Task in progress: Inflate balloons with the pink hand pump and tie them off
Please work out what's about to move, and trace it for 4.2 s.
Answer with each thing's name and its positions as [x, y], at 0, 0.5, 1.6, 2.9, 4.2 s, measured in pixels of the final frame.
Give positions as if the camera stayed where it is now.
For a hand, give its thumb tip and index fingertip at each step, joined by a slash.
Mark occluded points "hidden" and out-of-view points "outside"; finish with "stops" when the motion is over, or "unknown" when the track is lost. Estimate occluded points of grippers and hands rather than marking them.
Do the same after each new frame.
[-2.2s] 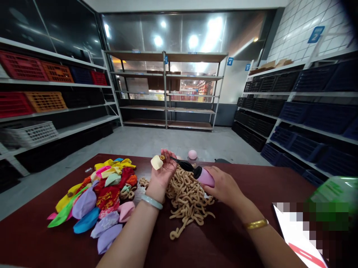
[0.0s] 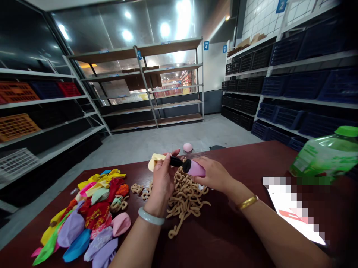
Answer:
pale yellow balloon: [156, 161] [153, 160] [112, 154] [122, 160] [137, 164]
pink hand pump with black nozzle: [195, 168] [194, 170] [194, 169] [202, 164] [194, 171]
left hand: [170, 155]/[171, 156] [164, 155]/[169, 151] [137, 151]/[140, 155] [146, 152]/[150, 156] [169, 158]/[173, 161]
right hand: [194, 177]/[190, 163] [193, 179]/[188, 163] [193, 176]/[193, 163] [205, 170]/[206, 161] [194, 175]/[198, 168]

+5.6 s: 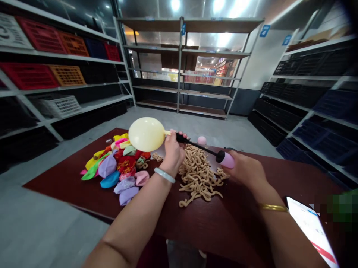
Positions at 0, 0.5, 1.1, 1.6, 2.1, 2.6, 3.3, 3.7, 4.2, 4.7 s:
pale yellow balloon: [147, 134] [164, 143] [164, 128] [142, 120] [166, 129] [141, 129] [150, 135] [160, 141] [147, 131] [162, 135]
pink hand pump with black nozzle: [225, 159] [217, 162] [222, 162] [220, 159] [217, 162] [227, 159] [221, 158] [232, 159] [222, 158] [222, 160]
left hand: [174, 129]/[176, 134] [195, 138]/[196, 144] [193, 137]/[194, 141] [175, 128]/[176, 133] [197, 141]/[198, 146] [174, 128]/[175, 132] [183, 131]/[185, 136] [189, 135]/[191, 137] [184, 130]/[184, 134] [198, 138]/[199, 142]
right hand: [223, 165]/[228, 159] [214, 166]/[220, 161] [220, 166]/[224, 161] [219, 165]/[223, 158] [215, 167]/[220, 161] [226, 164]/[229, 159] [219, 164]/[224, 159] [230, 164]/[233, 157] [218, 164]/[224, 159] [220, 166]/[225, 160]

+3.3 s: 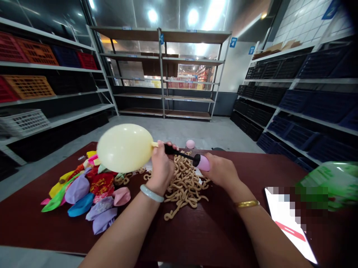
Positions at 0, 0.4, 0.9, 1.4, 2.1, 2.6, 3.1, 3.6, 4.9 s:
pale yellow balloon: [125, 148] [138, 153] [121, 144] [139, 147] [129, 147] [122, 151] [135, 147] [117, 144] [142, 145]
pink hand pump with black nozzle: [202, 162] [212, 161] [203, 162] [203, 164] [208, 164] [203, 164] [203, 165] [209, 165] [200, 168]
left hand: [162, 140]/[164, 144] [168, 143]/[171, 145] [162, 138]/[163, 143] [177, 145]/[179, 149] [165, 141]/[166, 145] [164, 141]/[166, 146] [176, 147]/[179, 151] [157, 137]/[158, 142] [176, 146]/[179, 148]
right hand: [202, 168]/[206, 162] [213, 166]/[215, 159] [201, 168]/[206, 162] [203, 170]/[207, 163] [207, 168]/[211, 163] [202, 169]/[206, 164] [203, 171]/[207, 166] [208, 171]/[210, 165] [199, 173]/[193, 158]

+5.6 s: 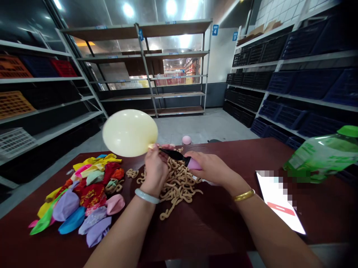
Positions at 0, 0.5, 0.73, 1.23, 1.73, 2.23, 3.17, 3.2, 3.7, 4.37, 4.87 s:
pale yellow balloon: [130, 133] [140, 129] [151, 116] [175, 129] [161, 125] [181, 132] [171, 128] [171, 128] [166, 125] [159, 120] [166, 121]
pink hand pump with black nozzle: [193, 164] [212, 155] [215, 158] [224, 173] stops
tan elastic tie: hidden [200, 170] [200, 170] [201, 170] [192, 155] [191, 158] [174, 153] [173, 154] [161, 147] [167, 144] [172, 146]
left hand: [157, 143]/[159, 146] [153, 146]/[150, 151] [157, 147]/[155, 152] [170, 144]/[169, 148] [175, 147]/[175, 152] [177, 147]/[177, 154] unknown
right hand: [192, 169]/[185, 155] [212, 159]/[209, 148] [213, 164]/[211, 153] [201, 166]/[202, 166] [197, 149]/[197, 153] [192, 152]/[188, 151] [178, 154]/[177, 155] [177, 153]/[175, 153] [161, 145]/[164, 151] [164, 149]/[162, 148] [178, 146]/[179, 150]

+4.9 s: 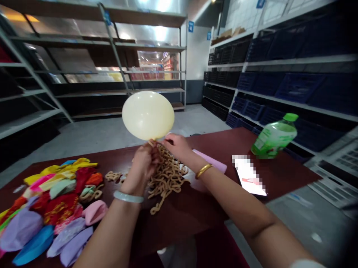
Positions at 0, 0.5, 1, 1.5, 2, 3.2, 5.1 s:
pale yellow balloon: [148, 115] [161, 112] [160, 117] [158, 115] [159, 128] [157, 121] [167, 118]
tan elastic tie: [157, 142] [157, 154] [161, 158] [168, 152] [167, 147] [164, 149] [167, 145]
right hand: [163, 141]/[165, 145] [160, 151]/[158, 155] [163, 148]/[162, 147] [171, 145]/[170, 148] [170, 146]/[168, 146] [166, 145]/[168, 147] [164, 142]/[168, 147]

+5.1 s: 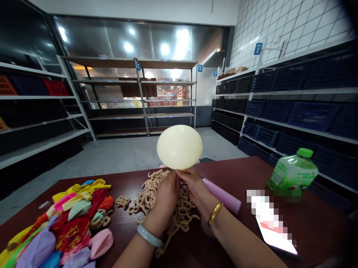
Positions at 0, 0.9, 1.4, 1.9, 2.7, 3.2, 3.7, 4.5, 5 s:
pale yellow balloon: [180, 147] [156, 152] hidden hidden hidden hidden hidden hidden hidden
pink hand pump with black nozzle: [217, 193] [217, 193] [217, 193] [215, 192] [212, 190] [199, 187] [195, 190] stops
light pink balloon: [101, 243] [101, 243] [98, 251] [147, 168] [165, 168] [148, 166] [154, 167] [158, 166] [154, 164]
left hand: [178, 176]/[180, 180] [162, 171]/[164, 166] [149, 174]/[153, 166] [138, 168]/[137, 160] [164, 169]/[165, 167] [148, 166]/[150, 164] [155, 166]/[156, 165] [165, 165]/[166, 166] [157, 163]/[162, 158]
right hand: [176, 171]/[179, 175] [153, 161]/[156, 161] [104, 248]/[99, 244] [142, 171]/[146, 173] [193, 172]/[199, 170] [187, 188]/[190, 182] [184, 194]/[188, 186] [184, 191]/[185, 181] [184, 192]/[182, 181]

